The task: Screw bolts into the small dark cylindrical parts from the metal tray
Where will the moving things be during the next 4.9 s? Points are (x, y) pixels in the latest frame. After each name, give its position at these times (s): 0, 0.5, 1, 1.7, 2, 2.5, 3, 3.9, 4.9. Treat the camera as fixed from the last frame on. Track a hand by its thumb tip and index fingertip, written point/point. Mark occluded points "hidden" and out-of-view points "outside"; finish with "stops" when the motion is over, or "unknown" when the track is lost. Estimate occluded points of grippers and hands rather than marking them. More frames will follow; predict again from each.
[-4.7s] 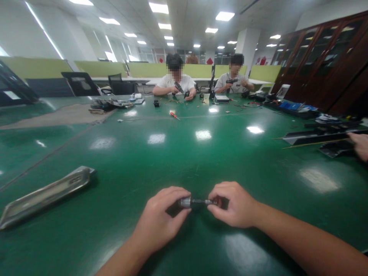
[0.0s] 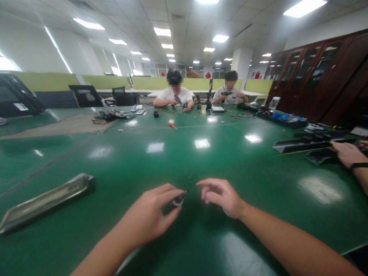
dark cylindrical part with silver band and shaft: (178, 200) (189, 228) (188, 221) (188, 218) (188, 217) (188, 217) (187, 217) (186, 217) (184, 212)
small black spring-like threaded bolt: hidden (201, 226) (202, 217) (203, 215) (203, 213) (203, 214) (203, 214) (204, 213) (205, 210)
left hand: (178, 208)/(185, 199) (184, 237)/(196, 225) (188, 229)/(195, 218) (189, 226)/(196, 215) (189, 225)/(195, 214) (188, 224)/(194, 213) (187, 223)/(194, 213) (186, 223)/(193, 212) (183, 220)/(190, 209)
right hand: (205, 196)/(196, 188) (200, 205)/(198, 212) (198, 227)/(197, 221) (198, 222)/(198, 219) (198, 221)/(198, 217) (199, 221)/(199, 218) (199, 221)/(199, 218) (200, 220)/(201, 217) (203, 217)/(204, 216)

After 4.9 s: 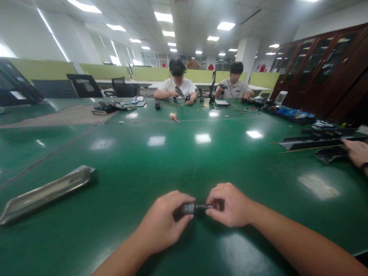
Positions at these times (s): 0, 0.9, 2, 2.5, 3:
dark cylindrical part with silver band and shaft: (189, 208) (186, 207) (158, 175) (70, 193) hidden
small black spring-like threaded bolt: (210, 206) (211, 204) (210, 203) (208, 207) (204, 209)
left hand: (188, 215)/(195, 205) (186, 213)/(193, 202) (162, 181)/(160, 168) (81, 195)/(87, 192) unknown
right hand: (208, 213)/(210, 212) (209, 211)/(211, 210) (209, 210)/(210, 209) (207, 215)/(208, 213) (201, 220)/(198, 214)

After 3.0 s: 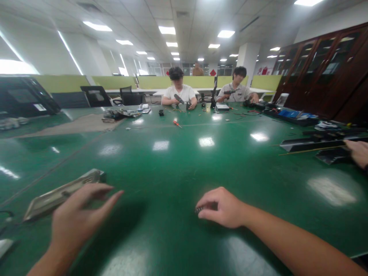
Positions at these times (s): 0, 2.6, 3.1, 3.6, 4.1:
dark cylindrical part with silver band and shaft: hidden hidden (175, 191) (188, 222) (189, 220)
small black spring-like threaded bolt: (201, 209) hidden hidden (200, 222) (203, 216)
right hand: (198, 218)/(196, 213) (203, 241)/(194, 224) (206, 186)/(201, 192) (200, 201)/(205, 213) (200, 228)/(199, 221)

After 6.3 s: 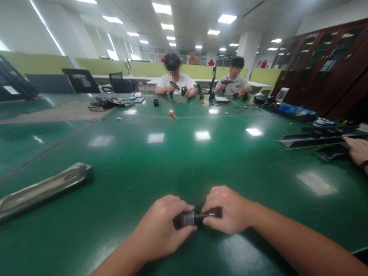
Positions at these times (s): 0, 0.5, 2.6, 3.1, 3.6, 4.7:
dark cylindrical part with silver band and shaft: (187, 219) (186, 216) hidden (61, 198) hidden (59, 204)
small black spring-like threaded bolt: (208, 215) (207, 212) (205, 208) (205, 210) (199, 216) hidden
right hand: (204, 223)/(203, 220) (205, 220)/(204, 218) (204, 217)/(202, 214) (204, 219)/(201, 215) (200, 228)/(194, 220) (202, 230)/(192, 216)

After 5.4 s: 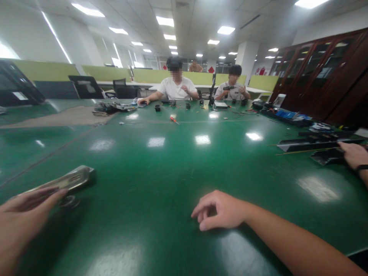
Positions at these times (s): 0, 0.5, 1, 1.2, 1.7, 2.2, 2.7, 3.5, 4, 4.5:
dark cylindrical part with silver band and shaft: (68, 202) (109, 195) (139, 189) (186, 224) (181, 230) (188, 224) (187, 222) (185, 221) stops
small black spring-like threaded bolt: hidden hidden hidden (195, 222) (193, 224) (202, 221) (203, 216) stops
right hand: (200, 234)/(191, 221) (200, 237)/(191, 222) (200, 228)/(193, 218) (207, 199)/(205, 211) (200, 220)/(200, 219) (202, 231)/(198, 225) (198, 226)/(196, 224) (199, 224)/(197, 222) (200, 223)/(197, 221) (200, 221)/(197, 219)

